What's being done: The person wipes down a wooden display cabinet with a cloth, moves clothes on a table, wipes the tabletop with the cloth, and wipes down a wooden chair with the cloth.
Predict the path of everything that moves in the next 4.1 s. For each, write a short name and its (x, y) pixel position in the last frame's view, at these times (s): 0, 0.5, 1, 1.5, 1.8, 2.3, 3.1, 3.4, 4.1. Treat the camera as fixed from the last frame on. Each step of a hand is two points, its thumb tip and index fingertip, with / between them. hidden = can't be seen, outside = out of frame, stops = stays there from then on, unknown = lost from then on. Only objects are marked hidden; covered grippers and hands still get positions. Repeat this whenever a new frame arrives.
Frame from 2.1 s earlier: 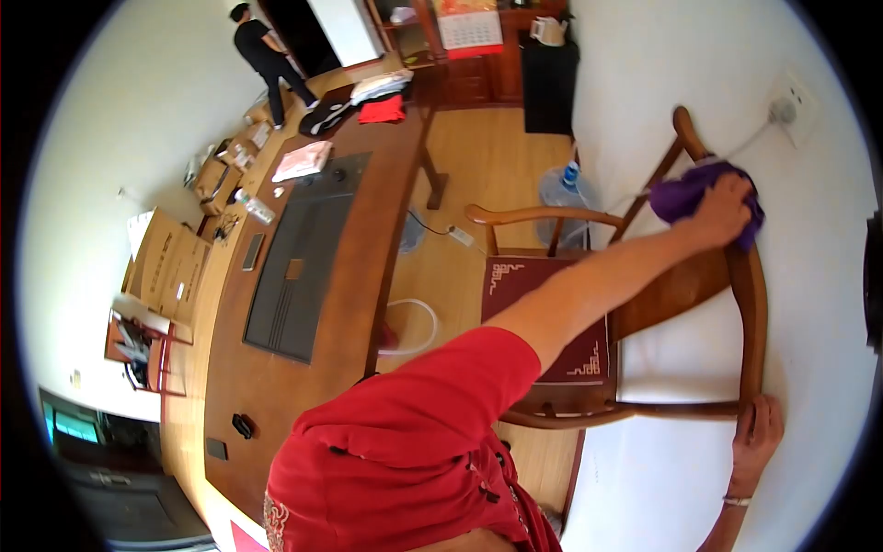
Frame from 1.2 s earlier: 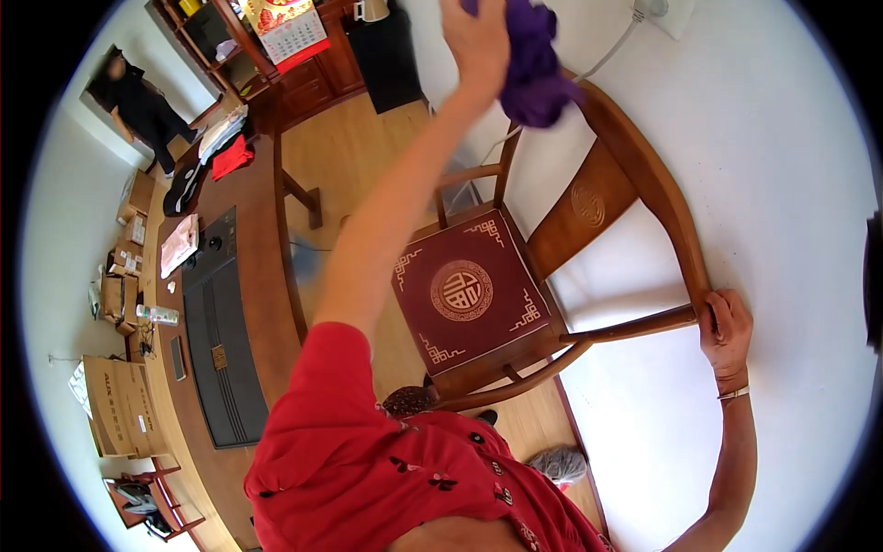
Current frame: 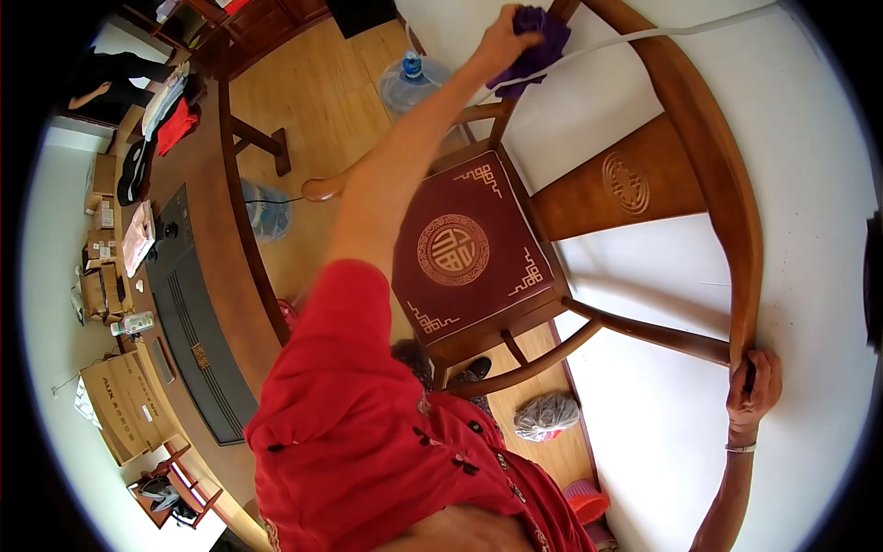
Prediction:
purple cloth: (531, 47) (441, 41) (279, 348) (309, 415) (318, 424) (320, 437) stops
left hand: (538, 36)/(531, 16) (432, 39)/(411, 20) (254, 330)/(243, 320) (309, 407)/(295, 403) (328, 418)/(306, 409) (340, 430)/(316, 423) stops
right hand: (753, 361)/(754, 352) (752, 363)/(755, 358) (753, 372)/(754, 369) (752, 372)/(754, 369) (752, 375)/(755, 372) (752, 374)/(753, 370) (752, 360)/(754, 358) unknown

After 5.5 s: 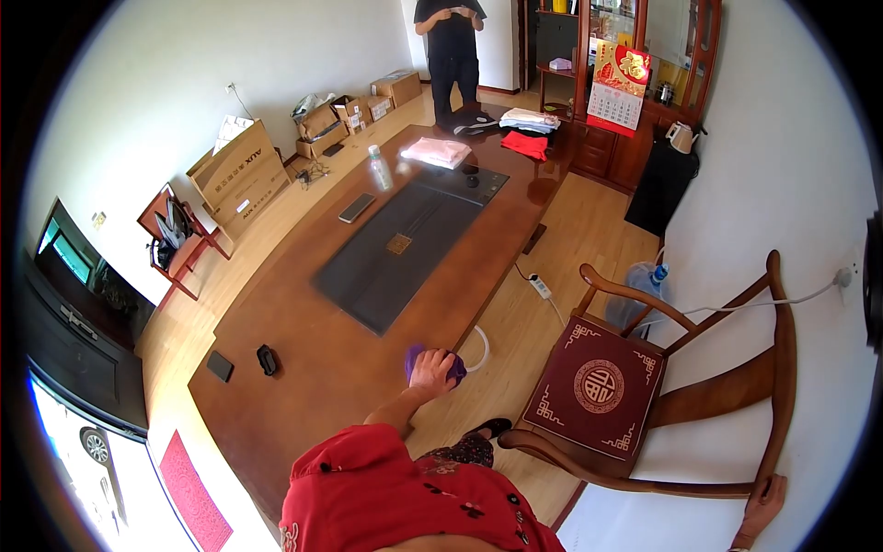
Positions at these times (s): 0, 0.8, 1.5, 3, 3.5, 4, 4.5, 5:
right hand: (769, 483)/(771, 482) (768, 484)/(770, 482) (769, 483)/(770, 483) (760, 477)/(780, 465) (756, 483)/(774, 474) (759, 481)/(775, 474) (758, 470)/(772, 472) (763, 460)/(774, 471)

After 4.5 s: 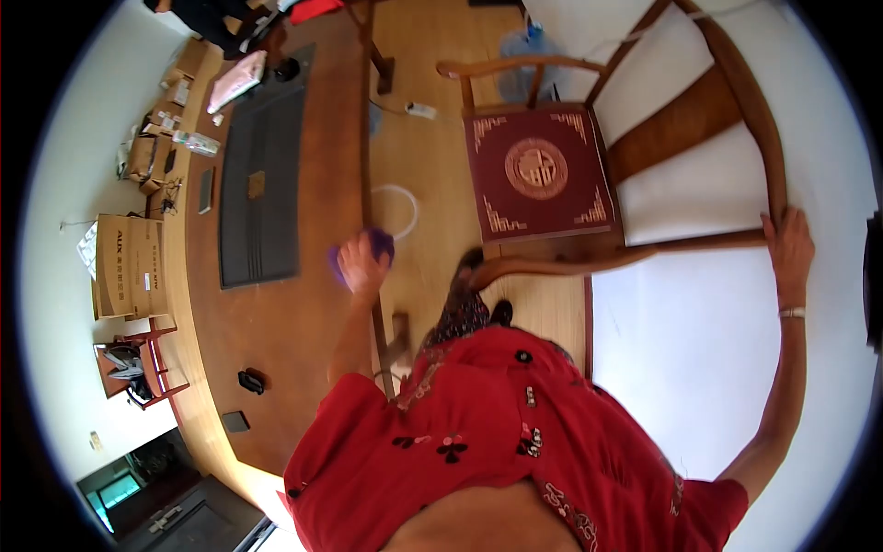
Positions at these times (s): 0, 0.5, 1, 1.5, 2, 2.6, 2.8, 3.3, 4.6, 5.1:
purple cloth: (362, 254) (365, 253) (367, 253) (367, 254) (368, 252) (470, 127) (577, 70) (575, 64) outside (634, 49)
left hand: (381, 252)/(364, 232) (382, 251)/(366, 232) (383, 250)/(366, 233) (384, 250)/(367, 232) (385, 251)/(368, 231) (469, 114)/(465, 99) (576, 69)/(582, 48) (601, 73)/(606, 63) outside (640, 52)/(632, 36)
right hand: (770, 214)/(788, 215) (769, 199)/(787, 211) (769, 201)/(786, 212) (771, 202)/(787, 213) (772, 220)/(789, 229) (765, 222)/(781, 206) (764, 229)/(781, 209) (765, 230)/(782, 217) (763, 208)/(779, 203) (761, 217)/(781, 213)

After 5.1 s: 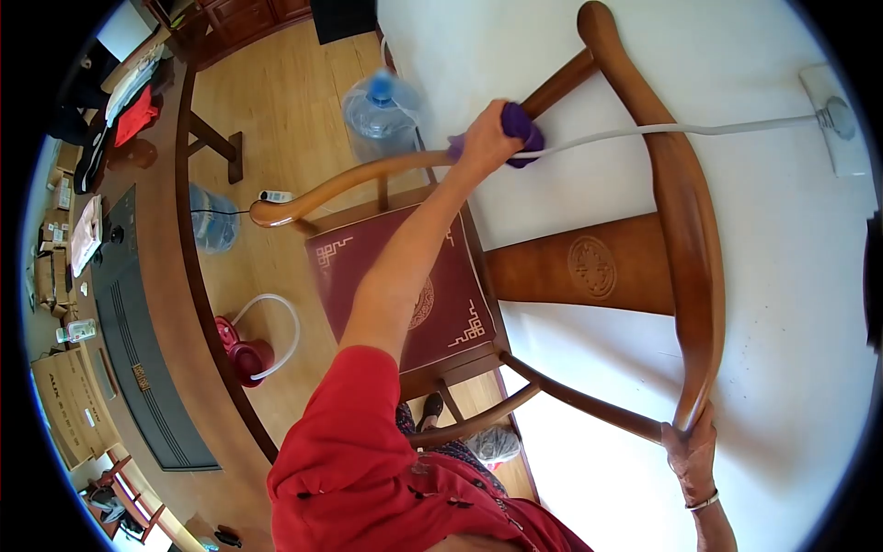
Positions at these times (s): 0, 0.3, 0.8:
purple cloth: (510, 135) (551, 109) (491, 150)
left hand: (520, 140)/(509, 110) (562, 105)/(544, 61) (509, 150)/(498, 118)

